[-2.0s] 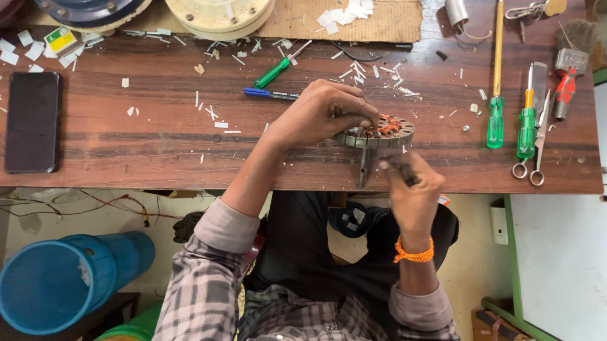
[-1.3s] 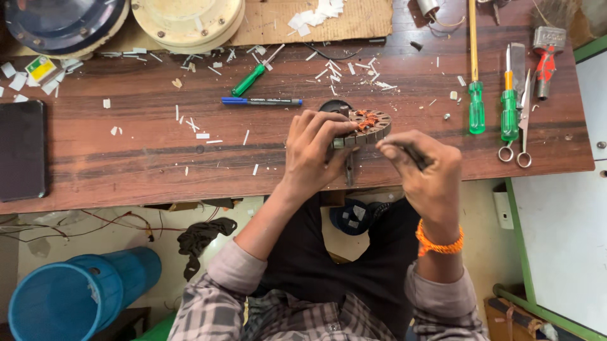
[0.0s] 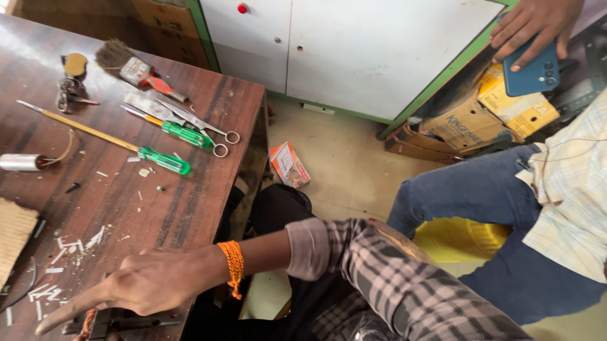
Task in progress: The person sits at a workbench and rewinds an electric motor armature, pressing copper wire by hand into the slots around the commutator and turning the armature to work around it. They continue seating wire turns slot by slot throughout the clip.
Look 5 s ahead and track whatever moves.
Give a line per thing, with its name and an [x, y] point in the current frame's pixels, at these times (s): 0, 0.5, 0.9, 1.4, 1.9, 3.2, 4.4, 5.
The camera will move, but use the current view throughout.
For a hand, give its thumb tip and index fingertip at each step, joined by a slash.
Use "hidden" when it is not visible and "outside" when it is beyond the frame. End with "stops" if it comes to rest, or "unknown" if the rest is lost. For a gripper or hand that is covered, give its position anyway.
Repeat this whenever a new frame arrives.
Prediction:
round slotted motor armature with copper windings and shaft: hidden hidden [123, 298] [127, 301] [112, 312] [109, 313] [124, 302] [113, 310]
right hand: [108, 308]/[63, 305] [122, 298]/[81, 301] [139, 271]/[77, 277] [128, 291]/[61, 309] [181, 319]/[174, 314] [232, 239]/[222, 235] [170, 301]/[162, 299] [166, 283]/[160, 284]

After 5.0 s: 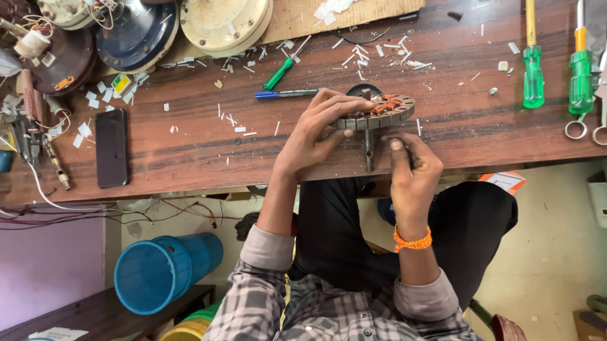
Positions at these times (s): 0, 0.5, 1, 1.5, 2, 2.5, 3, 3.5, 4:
round slotted motor armature with copper windings and shaft: [373, 113] [379, 111] [380, 112] [383, 114] [356, 118] [368, 111] [383, 102] [383, 99] [387, 104]
left hand: [358, 139]/[367, 102] [377, 130]/[379, 105] [383, 129]/[382, 106] [377, 130]/[379, 109] [363, 123]/[367, 104] [359, 103]/[371, 97] [368, 108]/[383, 88] [352, 85]/[382, 84] [352, 96]/[382, 93]
right hand: [394, 140]/[389, 135] [420, 135]/[417, 135] [414, 116]/[416, 112] [395, 80]/[402, 71] [356, 83]/[362, 62] [367, 75]/[372, 56] [380, 66]/[392, 54] [387, 58]/[401, 50] [389, 66]/[402, 57]

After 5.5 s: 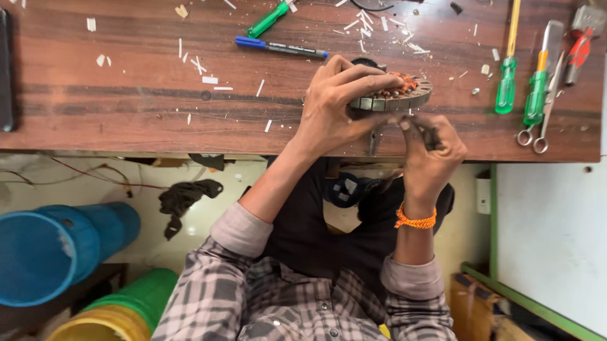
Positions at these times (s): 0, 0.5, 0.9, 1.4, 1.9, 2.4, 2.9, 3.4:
round slotted motor armature with copper windings and shaft: [386, 93] [372, 91] [382, 94] [369, 90] [373, 93] [379, 92] stops
left hand: [390, 122]/[394, 81] [369, 116]/[378, 78] [387, 114]/[388, 71] [366, 108]/[374, 76] [378, 111]/[383, 82] [388, 114]/[380, 71] [382, 78]/[392, 69] [370, 82]/[382, 75]
right hand: [402, 120]/[408, 121] [396, 113]/[403, 116] [394, 108]/[399, 111] [387, 130]/[391, 127] [402, 81]/[408, 78] [380, 59]/[391, 52] [382, 82]/[399, 74] [386, 116]/[389, 117]

